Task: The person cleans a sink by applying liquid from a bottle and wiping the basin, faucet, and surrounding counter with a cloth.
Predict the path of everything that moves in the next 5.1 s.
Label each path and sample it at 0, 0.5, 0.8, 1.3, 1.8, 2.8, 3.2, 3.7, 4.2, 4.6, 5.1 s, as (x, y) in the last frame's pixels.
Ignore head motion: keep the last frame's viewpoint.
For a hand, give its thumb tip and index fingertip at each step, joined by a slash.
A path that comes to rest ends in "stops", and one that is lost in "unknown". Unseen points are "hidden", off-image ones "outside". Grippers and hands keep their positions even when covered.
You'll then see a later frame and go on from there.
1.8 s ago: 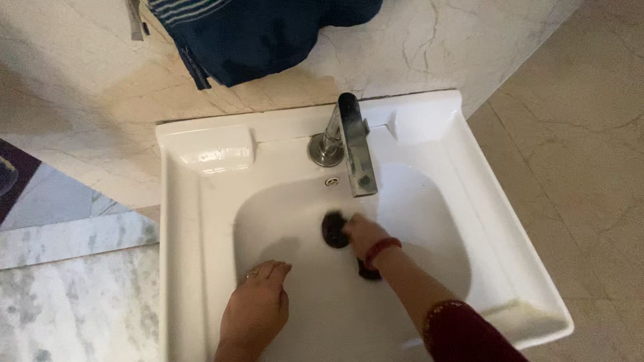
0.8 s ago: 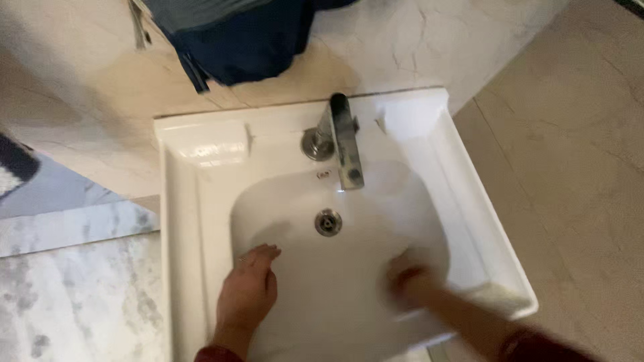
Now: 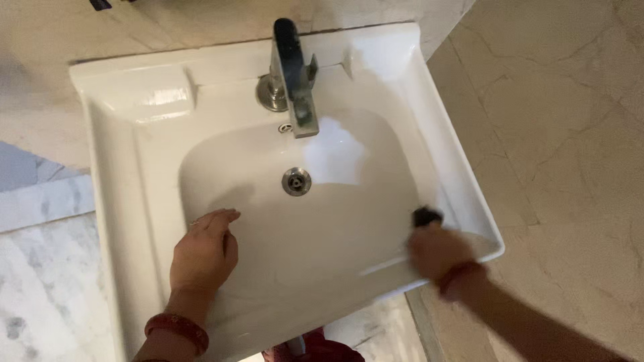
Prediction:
dark scrubbing cloth: (427, 221) (440, 214) (299, 264) (189, 275) (127, 207) (255, 112) (252, 104) (260, 107) (274, 139) (246, 148) (276, 83)
left hand: (225, 230)/(234, 216) (207, 241)/(216, 221) (205, 262)/(214, 242) (151, 307)/(158, 295) (159, 279)/(161, 279) (183, 216)/(171, 196) (193, 211)/(180, 201) (206, 203)/(191, 188) (216, 196)/(199, 189) (248, 152)/(236, 146) (266, 67)/(281, 71)
right hand: (415, 251)/(425, 256) (424, 232)/(436, 242) (296, 299)/(303, 290) (195, 309)/(195, 303) (139, 239)/(127, 230) (268, 137)/(261, 127) (260, 135)/(251, 117) (292, 141)/(276, 120) (297, 154)/(302, 125) (273, 160)/(268, 149) (327, 167)/(336, 111)

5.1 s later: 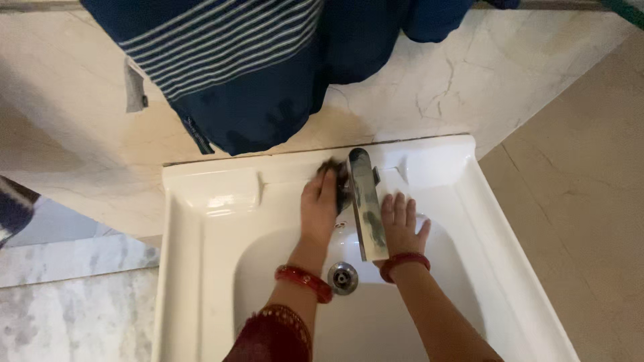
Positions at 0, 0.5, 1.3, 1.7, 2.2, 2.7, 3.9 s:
dark scrubbing cloth: (337, 181) (342, 182) (354, 198) (363, 230) (349, 214) (347, 189) (361, 263)
left hand: (330, 168)/(342, 169) (330, 188)/(338, 193) (381, 213)/(373, 202) (407, 234)/(346, 180) (358, 207)/(356, 211) (359, 192)/(360, 201) (368, 240)/(345, 223)
right hand: (376, 256)/(390, 201) (374, 219)/(385, 190) (371, 199)/(363, 184) (374, 230)/(358, 222) (383, 219)/(356, 202) (374, 220)/(358, 184) (384, 259)/(377, 234)

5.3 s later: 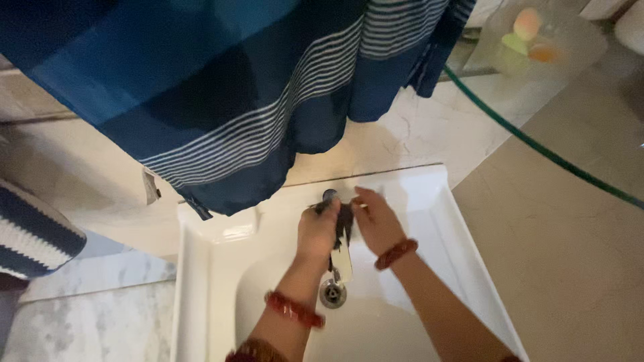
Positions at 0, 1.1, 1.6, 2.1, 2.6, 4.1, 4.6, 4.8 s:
dark scrubbing cloth: (339, 219) (296, 295) (303, 314) (307, 306) (309, 294) (326, 219) (329, 207) (330, 207)
left hand: (337, 203)/(329, 207) (234, 267)/(308, 261) (298, 298)/(315, 295) (287, 279)/(302, 277) (296, 276)/(295, 275) (315, 224)/(318, 220) (317, 214)/(317, 206) (320, 221)/(320, 218)
right hand: (357, 206)/(358, 189) (315, 308)/(319, 288) (327, 297)/(333, 293) (324, 294)/(323, 288) (323, 279)/(320, 270) (333, 220)/(331, 221) (331, 215)/(326, 210) (331, 215)/(326, 211)

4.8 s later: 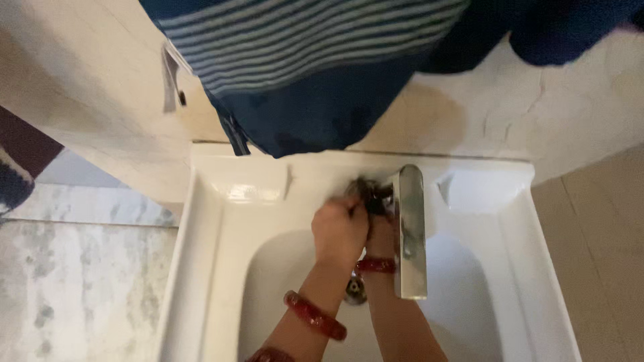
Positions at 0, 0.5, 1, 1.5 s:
dark scrubbing cloth: (370, 197) (367, 198) (380, 188) (364, 202)
left hand: (358, 213)/(358, 208) (358, 196)/(365, 182) (366, 192)/(369, 176) (367, 188)/(364, 195)
right hand: (367, 207)/(361, 200) (375, 206)/(369, 201) (382, 199)/(374, 195) (388, 198)/(381, 197)

